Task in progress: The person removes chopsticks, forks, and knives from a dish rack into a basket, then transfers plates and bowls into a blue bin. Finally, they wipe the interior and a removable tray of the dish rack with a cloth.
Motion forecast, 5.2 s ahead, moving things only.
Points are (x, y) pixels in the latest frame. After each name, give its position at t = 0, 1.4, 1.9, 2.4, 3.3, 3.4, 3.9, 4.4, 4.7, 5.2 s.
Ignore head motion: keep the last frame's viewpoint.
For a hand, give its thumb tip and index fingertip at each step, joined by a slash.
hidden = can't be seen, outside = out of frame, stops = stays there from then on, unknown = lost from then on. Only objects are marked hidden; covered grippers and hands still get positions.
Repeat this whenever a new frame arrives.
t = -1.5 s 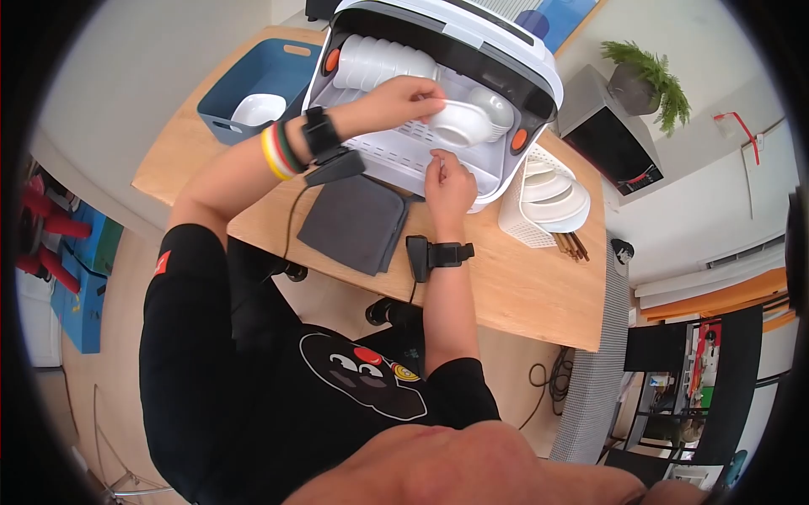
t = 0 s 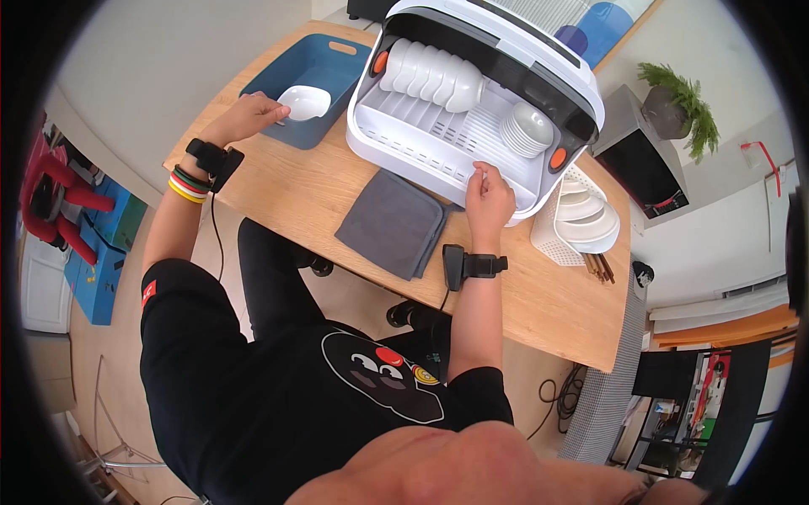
small white dish: (532, 125) (532, 125) (534, 126) (533, 129) (359, 104) (323, 90) (303, 99) (301, 99) (302, 100) hidden
left hand: (287, 112)/(284, 115) (517, 134)/(525, 127) (515, 135)/(519, 131) (519, 136)/(521, 129) (329, 96)/(334, 96) (300, 89)/(303, 88) (281, 100)/(282, 99) (281, 101)/(276, 112) (282, 99)/(273, 115) (349, 90)/(340, 102)

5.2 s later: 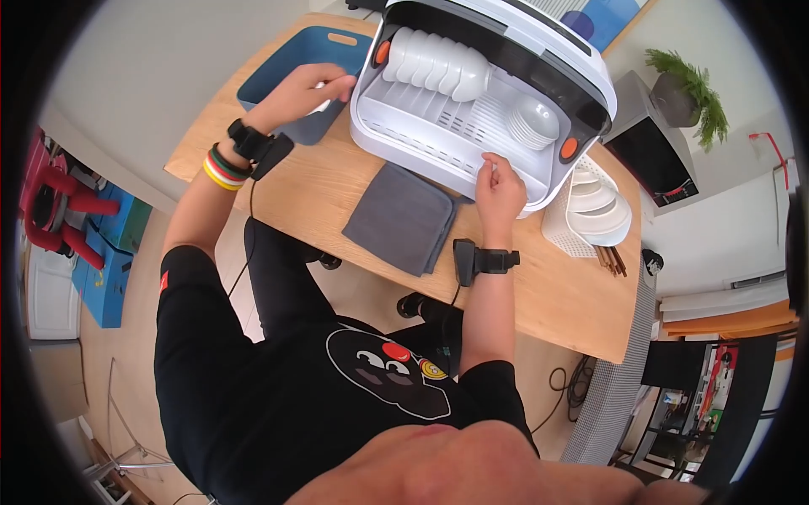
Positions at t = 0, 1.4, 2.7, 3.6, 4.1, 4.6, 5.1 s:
small white dish: (538, 120) (541, 121) (304, 79) (301, 93) stops
left hand: (351, 84)/(342, 96) (523, 132)/(527, 125) (287, 82)/(284, 84) (283, 104)/(282, 103) (283, 104)/(280, 108) (373, 108)/(375, 109) (520, 132)/(530, 126)

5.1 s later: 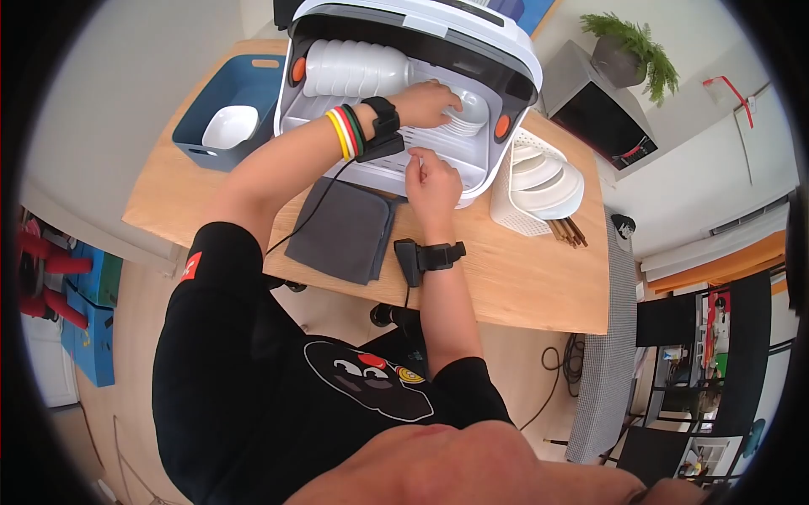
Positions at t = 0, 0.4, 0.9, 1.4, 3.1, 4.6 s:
small white dish: (469, 109) (467, 108) (467, 112) (351, 118) (229, 124) (228, 126)
left hand: (447, 120)/(456, 112) (447, 121)/(451, 119) (458, 116)/(456, 107) (324, 113)/(331, 112) (218, 138)/(216, 143) (442, 127)/(447, 122)

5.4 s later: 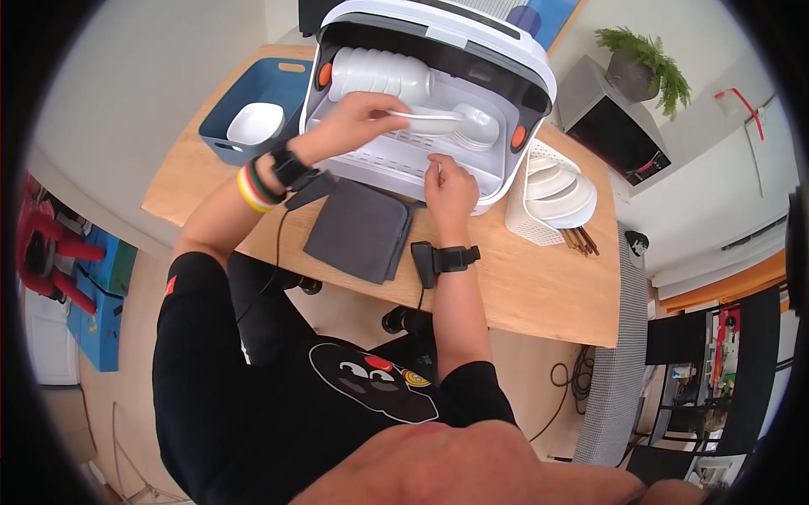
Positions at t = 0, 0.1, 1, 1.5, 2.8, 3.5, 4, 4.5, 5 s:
small white dish: (430, 122) (374, 113) (250, 117) (254, 120) (255, 120) (255, 120) (255, 120) hidden hidden
small white dish: (478, 125) (478, 125) (478, 125) (478, 125) (479, 126) (482, 124) (426, 117) (250, 112) (250, 118)
left hand: (401, 123)/(405, 116) (346, 116)/(352, 110) (235, 134)/(238, 128) (237, 138)/(243, 137) (455, 137)/(461, 133) (473, 118)/(473, 114) (400, 114)/(402, 107) (235, 130)/(238, 124) (236, 140)/(239, 134)

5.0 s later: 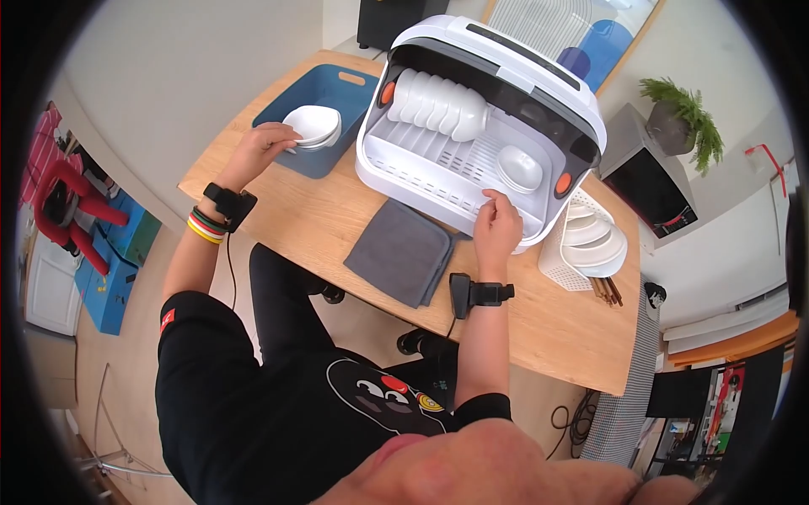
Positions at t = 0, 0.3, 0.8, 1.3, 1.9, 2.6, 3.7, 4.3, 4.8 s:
small white dish: (520, 167) (520, 167) (520, 167) (520, 167) (524, 172) (472, 156) (312, 119) stops
left hand: (293, 142)/(297, 137) (294, 140)/(297, 139) (370, 134)/(377, 131) (507, 176)/(516, 173) (504, 180)/(507, 177) (447, 155)/(448, 146) (296, 138)/(297, 134) (378, 131)/(381, 127) (494, 172)/(504, 167)
right hand: (490, 205)/(486, 195) (490, 203)/(486, 194) (494, 209)/(490, 190) (494, 208)/(490, 191) (491, 207)/(488, 209) stops

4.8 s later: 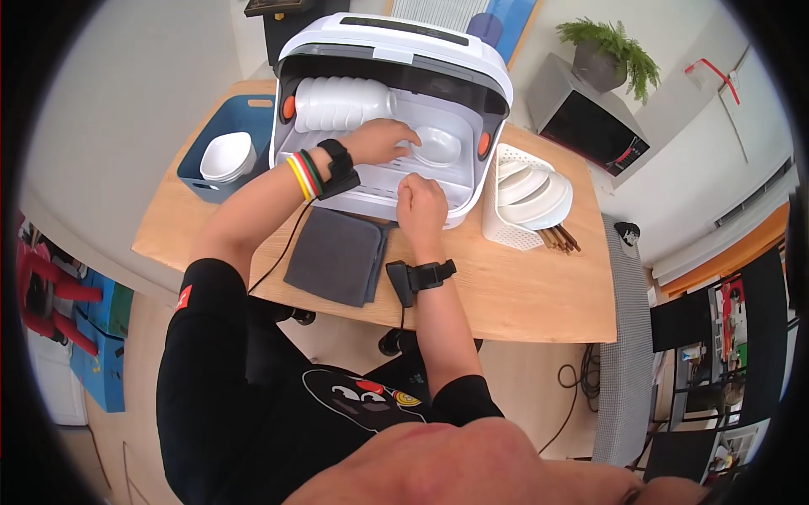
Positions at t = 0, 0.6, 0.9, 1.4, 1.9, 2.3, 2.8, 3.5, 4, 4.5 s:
small white dish: (437, 145) (438, 147) (435, 147) (401, 142) (240, 145) (218, 144) (222, 151) stops
left hand: (405, 152)/(415, 145) (419, 161)/(423, 159) (422, 151)/(425, 149) (375, 138)/(379, 132) (215, 159)/(219, 150) (198, 161)/(201, 154) (209, 174)/(212, 170) (236, 144)/(240, 144) (394, 152)/(404, 144) (413, 162)/(423, 155)

